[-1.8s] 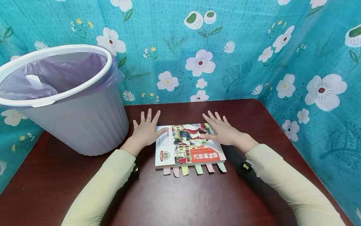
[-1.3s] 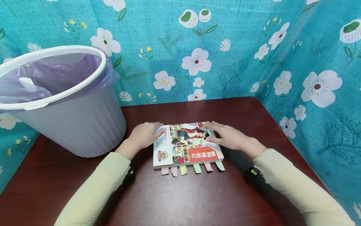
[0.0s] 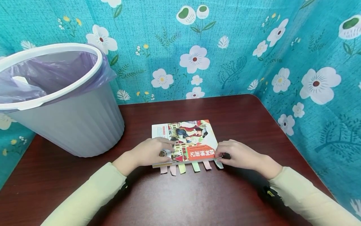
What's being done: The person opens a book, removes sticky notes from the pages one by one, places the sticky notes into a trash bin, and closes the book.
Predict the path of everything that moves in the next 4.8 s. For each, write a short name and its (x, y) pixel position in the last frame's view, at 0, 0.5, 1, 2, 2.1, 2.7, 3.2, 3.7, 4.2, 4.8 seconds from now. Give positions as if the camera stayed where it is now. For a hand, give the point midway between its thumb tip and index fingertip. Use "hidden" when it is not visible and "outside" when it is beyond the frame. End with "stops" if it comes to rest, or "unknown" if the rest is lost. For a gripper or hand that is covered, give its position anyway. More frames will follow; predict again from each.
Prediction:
paperback book with illustrated cover: (186, 142) (186, 142) (185, 141) (186, 141) (185, 141) (185, 142) (186, 141) (185, 139) (184, 131) (183, 130)
pale green sticky strip: (219, 164) (219, 164) (217, 160) (219, 153) (219, 153) (219, 152) (219, 152) (218, 159) stops
left hand: (176, 156) (179, 161) (181, 160) (185, 158) (185, 158) (185, 151) (183, 140) (176, 119) (169, 99) (171, 117)
right hand: (221, 161) (222, 168) (224, 165) (224, 155) (224, 155) (225, 154) (223, 153) (222, 161) (218, 163) (216, 162)

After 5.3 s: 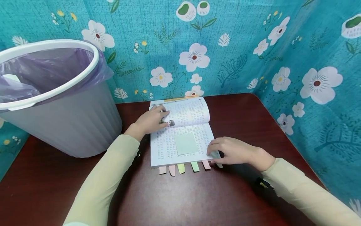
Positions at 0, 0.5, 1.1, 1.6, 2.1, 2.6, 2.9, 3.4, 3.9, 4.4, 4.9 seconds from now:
left hand: (172, 119) (173, 120) (170, 124) (170, 124) (168, 122) (169, 126) (175, 138) (178, 139) stops
right hand: (213, 159) (204, 148) (185, 136) (186, 130) (195, 130) stops

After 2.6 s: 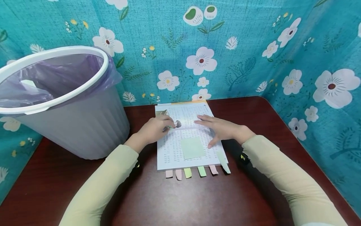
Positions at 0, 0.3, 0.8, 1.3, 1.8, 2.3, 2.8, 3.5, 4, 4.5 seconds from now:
pale green square sticky note: (192, 148) (192, 148) (192, 148) (193, 148) (193, 149) (193, 148) (188, 144) (180, 138) (173, 130) (161, 124)
left hand: (175, 129) (182, 141) (184, 142) (184, 143) (185, 144) (184, 144) (180, 141) (172, 135) (163, 127) (150, 116)

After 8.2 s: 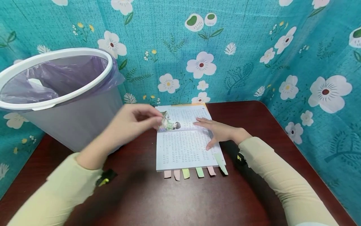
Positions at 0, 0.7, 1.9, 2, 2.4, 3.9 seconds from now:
pale green sticky strip: (222, 164) (222, 164) (221, 164) (221, 164) (221, 162) (203, 152)
left hand: (165, 119) (213, 160) (220, 154) (220, 154) (219, 153) (197, 148)

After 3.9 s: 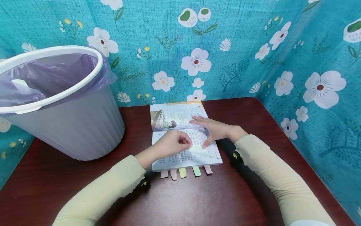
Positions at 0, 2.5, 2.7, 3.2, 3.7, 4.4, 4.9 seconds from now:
pale green sticky strip: (200, 150) (42, 76) (45, 79) (40, 95) hidden hidden hidden
left hand: (194, 147) (20, 76) (25, 82) (27, 85) (35, 74) (160, 125) (168, 132)

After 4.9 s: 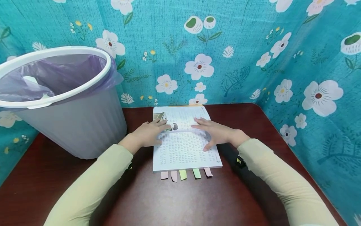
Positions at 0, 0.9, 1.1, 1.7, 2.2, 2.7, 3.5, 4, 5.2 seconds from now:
pink sticky strip: (208, 172) (207, 171) (207, 169) (210, 157) (210, 145) (211, 151) (206, 156) (206, 167) (206, 166)
left hand: (169, 134) (168, 135) (169, 135) (172, 132) (181, 140) (182, 154) (181, 136) (174, 119) (156, 111)
right hand: (200, 138) (211, 174) (212, 172) (214, 160) (212, 149) (213, 153) (215, 159) (210, 169) (197, 135)

